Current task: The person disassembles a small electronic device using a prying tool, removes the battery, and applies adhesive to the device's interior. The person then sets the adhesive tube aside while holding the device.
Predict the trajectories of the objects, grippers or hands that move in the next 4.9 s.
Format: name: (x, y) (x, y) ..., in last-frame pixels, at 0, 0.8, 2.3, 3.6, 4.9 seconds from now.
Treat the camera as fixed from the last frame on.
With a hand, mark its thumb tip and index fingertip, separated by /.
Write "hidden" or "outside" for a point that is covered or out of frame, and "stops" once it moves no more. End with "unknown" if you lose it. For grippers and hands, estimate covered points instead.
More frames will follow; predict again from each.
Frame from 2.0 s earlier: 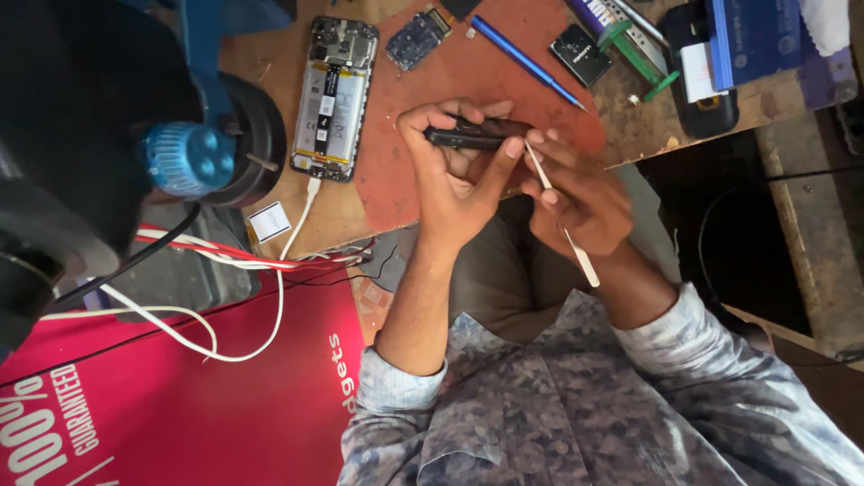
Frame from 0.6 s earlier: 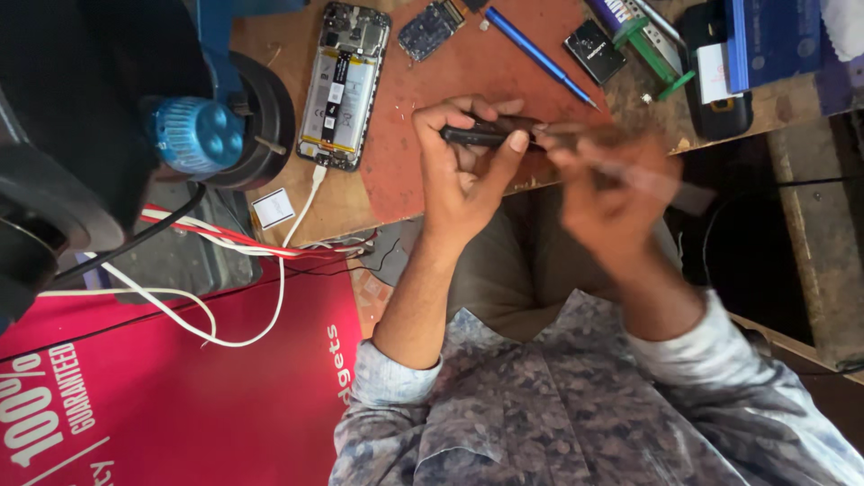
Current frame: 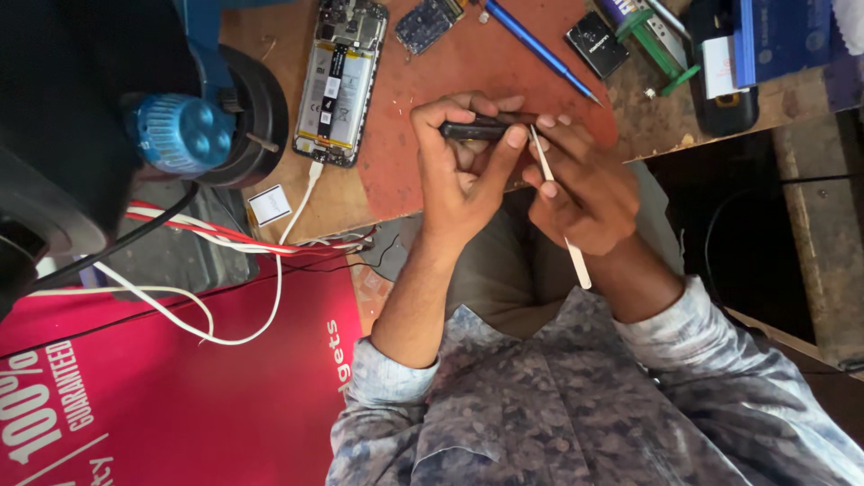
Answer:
black keypad phone body: (494, 130) (493, 131) (492, 133) (500, 146) (476, 112)
black phone front cover with keypad: (495, 123) (493, 127) (492, 129) (501, 141) (479, 108)
metal tweezers: (559, 207) (625, 152) (647, 138) (537, 184) (664, 81)
left hand: (519, 138)/(470, 116) (479, 138)/(470, 117) (515, 149)/(461, 103) (538, 147)/(489, 104) (465, 109)/(431, 62)
right hand: (527, 156)/(538, 155) (551, 128)/(589, 123) (570, 139)/(605, 123) (521, 143)/(507, 120) (641, 101)/(619, 77)

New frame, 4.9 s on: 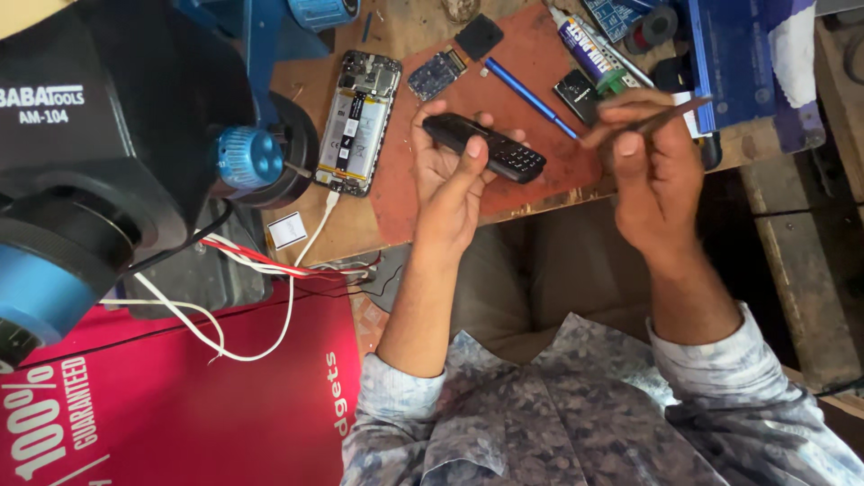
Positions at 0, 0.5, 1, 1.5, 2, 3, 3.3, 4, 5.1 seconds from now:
black keypad phone body: (485, 147) (482, 147) (483, 150) (487, 152) (494, 151) (512, 155) (511, 153) (505, 150) (504, 155)
black phone front cover with keypad: (487, 143) (483, 142) (484, 146) (489, 149) (498, 146) (511, 150) (511, 149) (504, 144) (503, 145)
metal tweezers: (648, 124) (651, 163) (623, 169) (614, 210) (618, 216) (623, 168) (606, 165) (583, 187) (573, 179)
left hand: (476, 144)/(446, 104) (466, 143)/(444, 105) (478, 147)/(448, 109) (478, 145)/(450, 118) (509, 161)/(453, 127) (535, 171)/(485, 128) (534, 169)/(483, 128) (535, 174)/(473, 122) (539, 174)/(482, 132)
right hand: (630, 141)/(610, 120) (603, 159)/(620, 147) (580, 172)/(604, 165) (567, 187)/(586, 185) (561, 188)/(578, 188) (569, 160)/(593, 153) (564, 158)/(582, 153) (547, 174)/(576, 169) (540, 165)/(562, 156)

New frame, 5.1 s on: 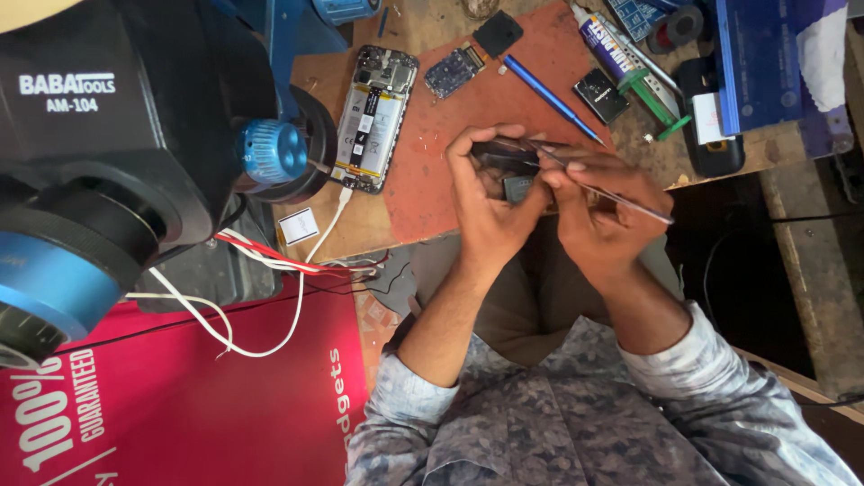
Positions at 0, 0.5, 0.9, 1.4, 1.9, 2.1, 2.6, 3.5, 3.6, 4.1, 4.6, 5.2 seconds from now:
black keypad phone body: (516, 158) (511, 155) (493, 150) (483, 149) (455, 157) (454, 157) (454, 191) (508, 195) (517, 196) (524, 196) (492, 186) (506, 167)
black phone front cover with keypad: (518, 150) (522, 118) (554, 85) (556, 66) stops
metal tweezers: (594, 188) (602, 180) (643, 126) (630, 94) (618, 63) stops
yellow phone battery: (520, 189) (520, 189) (520, 189) (520, 189) (520, 189) (512, 176) (583, 175) (568, 199) (562, 197) (529, 226) (574, 172) (570, 50)
left hand: (550, 178)/(494, 134) (519, 180)/(454, 105) (506, 173)/(443, 108) (479, 157)/(426, 110) (432, 160)/(407, 124) (424, 156)/(414, 120) (404, 177)/(432, 129) (471, 154)/(535, 141) (480, 155)/(542, 142) (493, 165)/(550, 155) (482, 165)/(505, 134) (530, 184)/(509, 131)
right hand: (553, 170)/(575, 161) (549, 143)/(564, 146) (602, 92)/(607, 86) (574, 135)/(584, 82) (521, 195)/(522, 134) (512, 193)/(506, 131) (584, 184)/(605, 171) (587, 218)/(583, 193) (578, 215)/(569, 193) (540, 234)/(531, 196) (598, 165)/(623, 138) (573, 100)/(581, 74)

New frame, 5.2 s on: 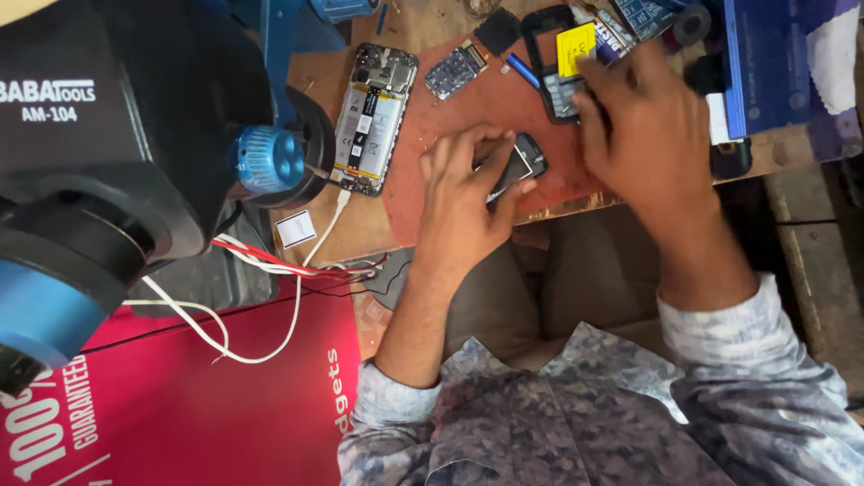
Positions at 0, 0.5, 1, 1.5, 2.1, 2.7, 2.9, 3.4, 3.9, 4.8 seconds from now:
black keypad phone body: (510, 167) (497, 179) (498, 181) (499, 178) (516, 174) (516, 170) (514, 168) (505, 167) stops
black phone front cover with keypad: (555, 63) (555, 63) (555, 63) (555, 63) (555, 63) (555, 63) (555, 63) (555, 63) (555, 63) outside
metal tweezers: (624, 64) (624, 64) (624, 64) (624, 64) (624, 64) (624, 64) (624, 64) (648, 36) (608, 34) (621, 32)
yellow phone battery: (576, 50) (583, 50) (583, 50) (583, 50) (583, 50) (583, 50) (583, 50) (583, 50) (583, 50) outside
left hand: (535, 186)/(514, 132) (498, 207)/(471, 159) (496, 211)/(475, 155) (486, 209)/(468, 165) (507, 204)/(501, 164) (508, 199)/(497, 154) (506, 198)/(490, 149) (497, 195)/(474, 144) (497, 196)/(474, 145) (497, 202)/(491, 167)
right hand: (579, 101)/(587, 75) (520, 200)/(533, 164) (506, 200)/(530, 163) (625, 166)/(626, 151) outside (863, 138)/outside (837, 98)/outside (652, 80)/(663, 54) (612, 111)/(638, 64) (594, 39)/(588, 6)

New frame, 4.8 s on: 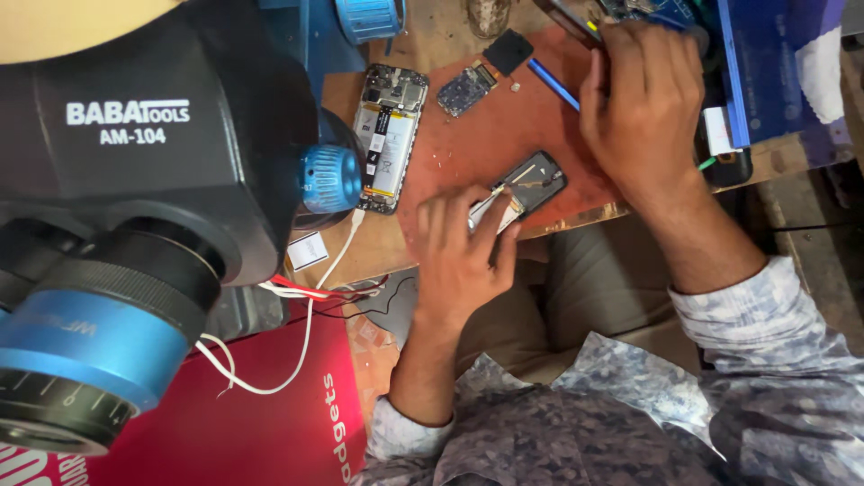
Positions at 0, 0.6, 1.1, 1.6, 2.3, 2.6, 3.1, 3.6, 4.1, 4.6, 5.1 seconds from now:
black phone front cover with keypad: (567, 19) (440, 58) (463, 76) stops
metal tweezers: (636, 69) (652, 77) stops
yellow phone battery: (591, 27) (455, 55) (477, 77) stops
purple paste syringe with green plunger: (644, 93) (644, 93) (644, 93) (644, 93) (765, 78) (653, 78) (629, 55) (642, 45) (627, 52) (598, 227) (585, 253)
left hand: (512, 226)/(507, 192) (516, 222)/(508, 196) (514, 221)/(501, 189) (510, 222)/(494, 182) (512, 223)/(495, 182) (512, 222)/(495, 181) (513, 223)/(494, 182) (513, 223)/(494, 182) (511, 222)/(492, 180) stops
right hand: (608, 67)/(605, 36) (465, 86)/(464, 70) (573, 96)/(556, 73) (711, 143)/(729, 125) (784, 121)/(794, 91) (677, 131)/(663, 117) (657, 102)/(643, 101) (665, 98)/(650, 90) (648, 101)/(637, 97) (610, 263)/(620, 237) (594, 282)/(617, 259)

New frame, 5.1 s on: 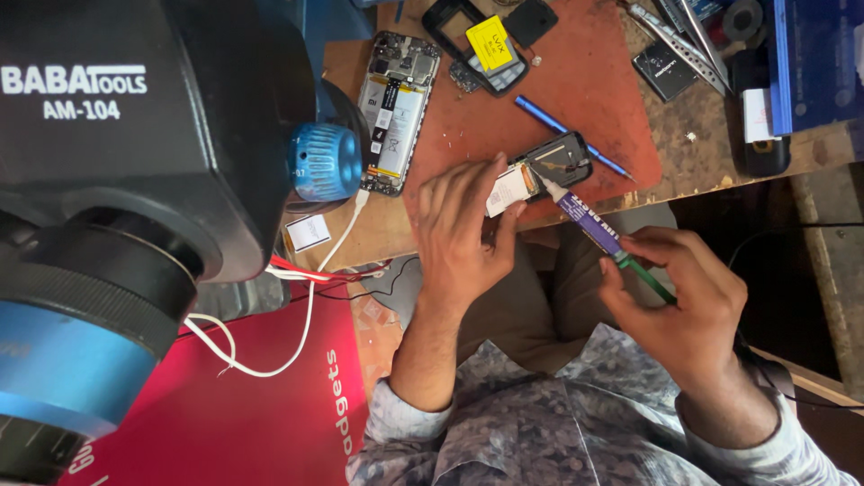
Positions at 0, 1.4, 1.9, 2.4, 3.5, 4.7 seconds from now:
purple paste syringe with green plunger: (599, 234) (598, 233) (600, 233) (600, 237) (604, 248) (680, 184)
right hand: (607, 264)/(634, 240) (606, 263)/(635, 245) (608, 265)/(635, 247) (610, 269)/(637, 248) (616, 278)/(641, 257) (680, 235)/(720, 218)

